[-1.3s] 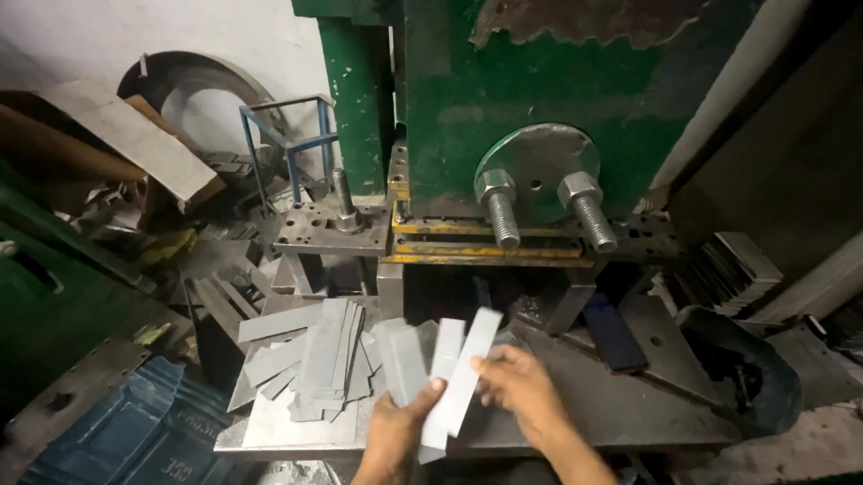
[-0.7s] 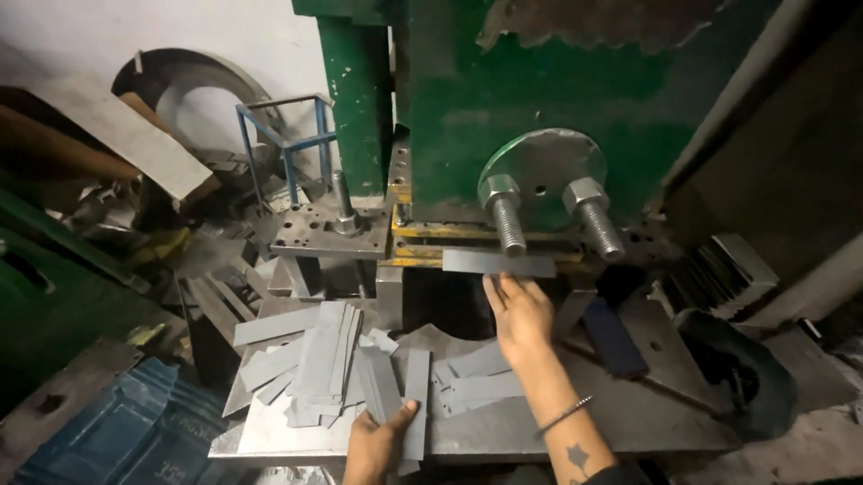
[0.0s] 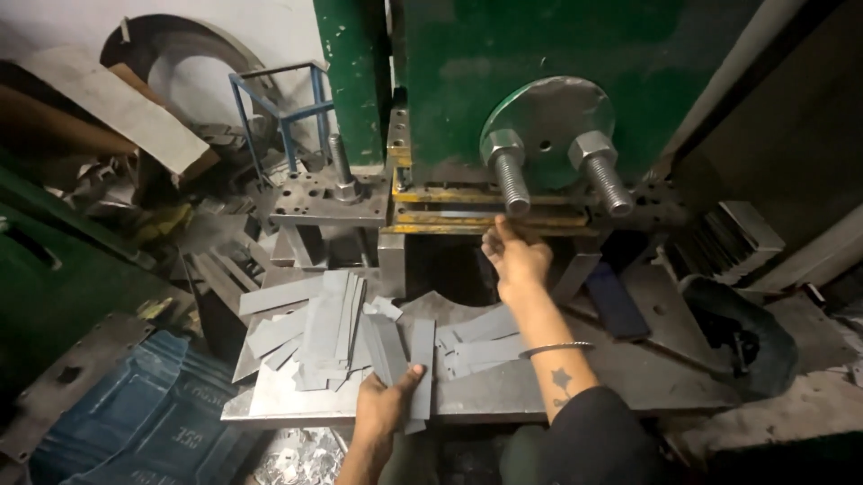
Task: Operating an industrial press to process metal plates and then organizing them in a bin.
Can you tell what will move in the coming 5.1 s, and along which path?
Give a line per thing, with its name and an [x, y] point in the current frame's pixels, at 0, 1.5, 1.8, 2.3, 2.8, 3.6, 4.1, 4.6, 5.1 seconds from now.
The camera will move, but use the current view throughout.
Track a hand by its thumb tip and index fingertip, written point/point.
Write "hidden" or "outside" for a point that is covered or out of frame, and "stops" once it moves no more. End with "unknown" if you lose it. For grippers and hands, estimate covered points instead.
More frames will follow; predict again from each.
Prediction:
grey metal strip: [422, 368] [420, 361] [434, 349] [485, 216] [487, 215] [487, 215] [487, 215] [490, 290] [477, 325]
left hand: [418, 371]/[407, 377] [413, 364]/[404, 376] [415, 365]/[407, 378] [412, 364]/[415, 376] [414, 364]/[417, 375] [394, 376]/[414, 368] [398, 379]/[410, 371] [406, 370]/[405, 371] [424, 373]/[411, 380]
right hand: [501, 222]/[501, 224] [490, 337]/[485, 345] [445, 346]/[445, 346] [502, 229]/[505, 229] [504, 225]/[504, 226] [509, 244]/[506, 226] [509, 229]/[503, 232] [502, 298]/[498, 295] [436, 368]/[435, 367]

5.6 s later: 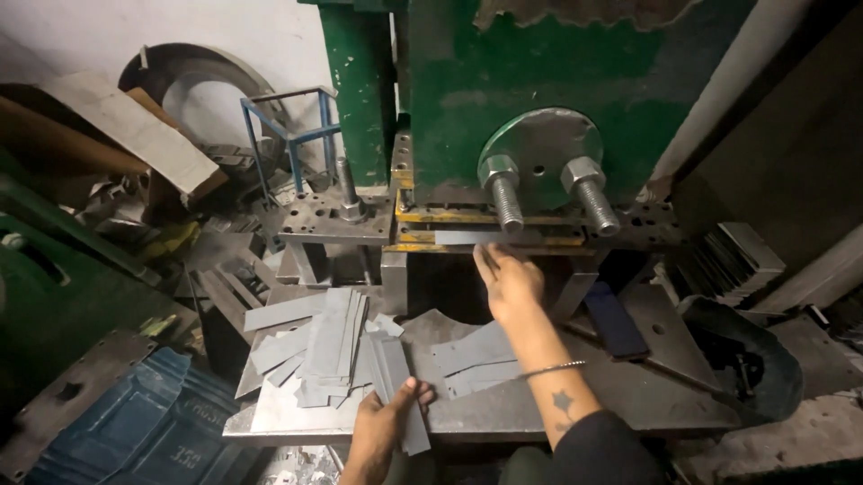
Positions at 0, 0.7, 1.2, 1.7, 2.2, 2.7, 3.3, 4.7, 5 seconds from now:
bunch of grey metal strips: [395, 388] [395, 389] [394, 386] [397, 381] [389, 364] [397, 371] [409, 378] [401, 381] [402, 379]
grey metal strip: [487, 237] [483, 233] [487, 239] [491, 246] [476, 344] stops
grey metal strip: hidden hidden hidden hidden [417, 365] [426, 380] [446, 368] [483, 237] [484, 236]
left hand: [410, 384]/[413, 390] [410, 384]/[412, 391] [399, 374]/[406, 387] [398, 383]/[402, 383] [418, 365]/[401, 372] [425, 374]/[412, 377] [411, 377]/[412, 372] stops
right hand: [499, 251]/[501, 250] [495, 238]/[500, 246] [498, 252]/[498, 248] [503, 255]/[505, 259] [480, 357]/[480, 370] [443, 370]/[439, 368] [457, 367]/[453, 366] [499, 247]/[503, 249] [499, 244]/[500, 249]

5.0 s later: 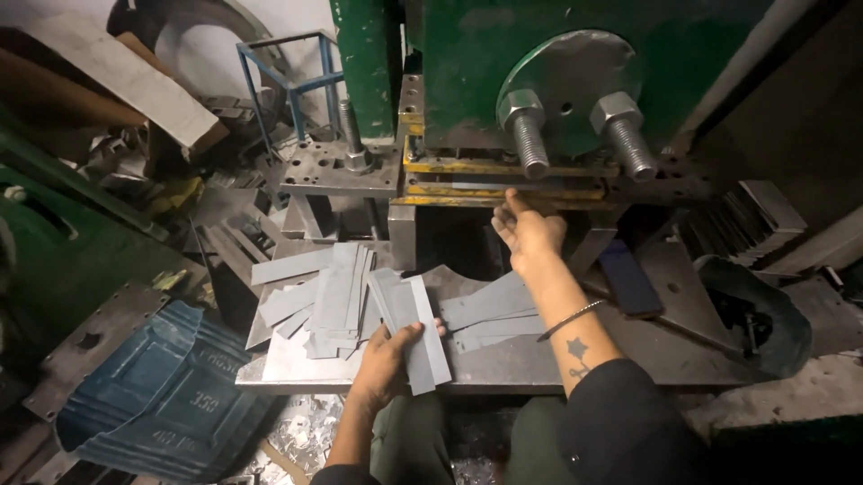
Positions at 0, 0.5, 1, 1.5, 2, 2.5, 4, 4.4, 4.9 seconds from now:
bunch of grey metal strips: [410, 330] [410, 330] [410, 327] [398, 322] [402, 327] [407, 328] [409, 330] [397, 324] [391, 320]
grey metal strip: [496, 186] [499, 217] [502, 250] [491, 292] hidden hidden hidden hidden hidden
grey metal strip: [429, 330] [429, 328] [429, 326] [429, 334] [482, 269] [499, 191] hidden [500, 300] hidden
grey metal strip: hidden hidden hidden hidden hidden hidden hidden [423, 328] [464, 280]
right hand: [513, 194]/[513, 200] [510, 199]/[515, 199] [511, 263]/[508, 258] [442, 325]/[440, 321] [493, 276]/[495, 267] [508, 203]/[516, 209] [520, 200]/[514, 196] [507, 307]/[504, 303] [475, 293]/[474, 286]

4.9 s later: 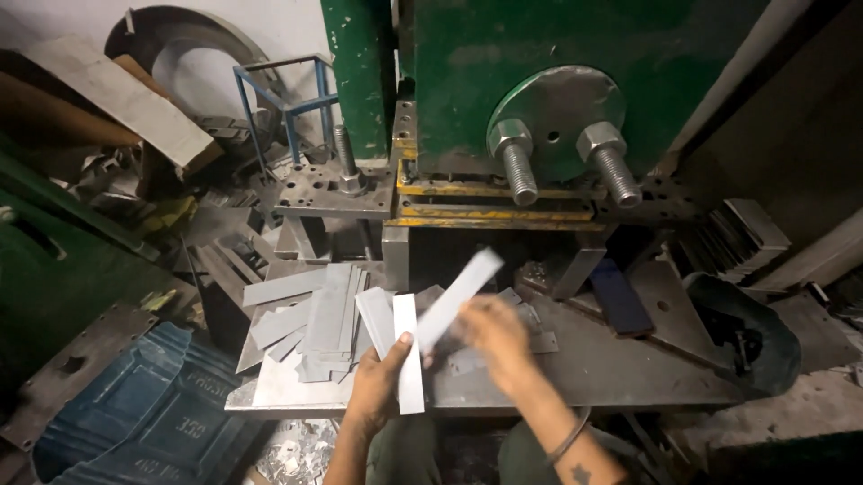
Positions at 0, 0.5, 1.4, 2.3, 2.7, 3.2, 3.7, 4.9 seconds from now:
bunch of grey metal strips: [384, 339] [387, 344] [384, 344] [384, 343] [393, 340] [399, 370] [395, 374] [399, 367]
grey metal strip: [456, 299] [487, 209] [486, 209] [491, 302] [474, 319] stops
grey metal strip: [409, 353] [410, 357] [410, 355] [410, 353] [425, 359] [493, 235] [486, 210] [496, 226]
left hand: [405, 339]/[412, 342] [409, 342]/[412, 348] [402, 342]/[413, 345] [403, 343]/[409, 343] [419, 349]/[417, 353] [398, 337]/[408, 348] [395, 335]/[408, 352] [399, 366]/[406, 342]
right hand: [467, 312]/[466, 305] [494, 221]/[496, 221] [504, 221]/[504, 218] [499, 311]/[494, 311] [439, 353]/[437, 351] [505, 245]/[505, 245] [498, 221]/[500, 221] [513, 238]/[512, 237]

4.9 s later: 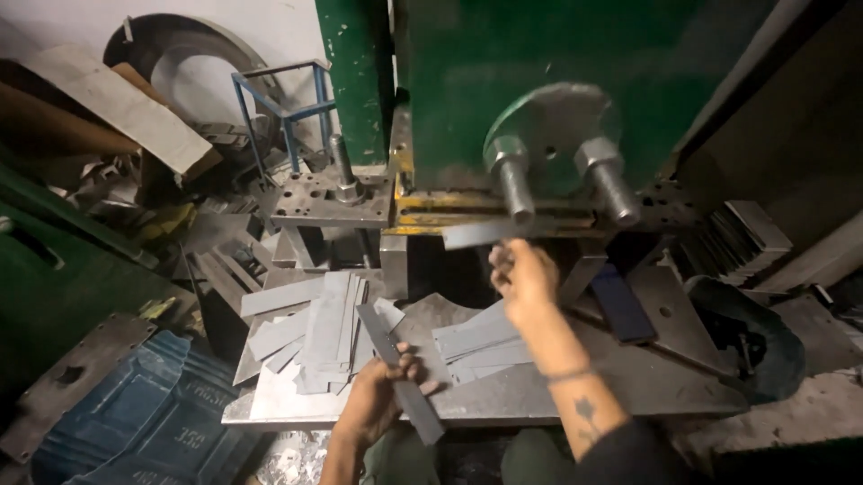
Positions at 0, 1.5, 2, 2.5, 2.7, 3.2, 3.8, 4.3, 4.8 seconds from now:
grey metal strip: hidden [486, 218] [488, 215] [488, 215] [488, 215] [488, 215] [499, 228] [487, 319] hidden
grey metal strip: hidden hidden hidden hidden hidden [423, 374] [437, 375] [438, 372] [500, 242]
left hand: [400, 374]/[407, 350] [417, 359]/[418, 353] [416, 359]/[417, 353] [405, 352]/[415, 355] [407, 372]/[416, 354] [411, 367]/[409, 352] [418, 360]/[405, 360] [415, 358]/[406, 354] [405, 355]/[408, 354]
right hand: [513, 244]/[512, 243] [501, 228]/[504, 228] [504, 224]/[505, 226] [502, 222]/[505, 225] [504, 222]/[504, 230] [503, 223]/[505, 227] [516, 242]/[518, 239] [468, 352]/[469, 364] [506, 251]/[504, 247]

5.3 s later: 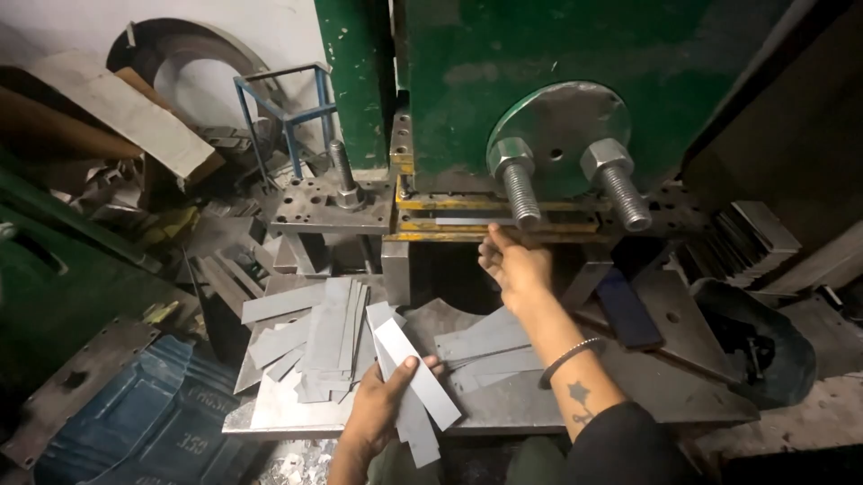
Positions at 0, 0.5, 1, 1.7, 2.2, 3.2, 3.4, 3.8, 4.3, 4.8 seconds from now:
grey metal strip: [417, 375] [416, 373] [418, 373] [419, 373] [417, 374] [473, 284] [485, 232] [485, 222] [487, 220] hidden
right hand: [494, 230]/[493, 232] [503, 232]/[501, 227] [500, 227]/[503, 240] [500, 225]/[505, 256] [505, 232]/[499, 224] [485, 293]/[484, 288] [502, 243]/[502, 242] [493, 233]/[492, 233] [499, 227]/[500, 234] [503, 241]/[500, 236]

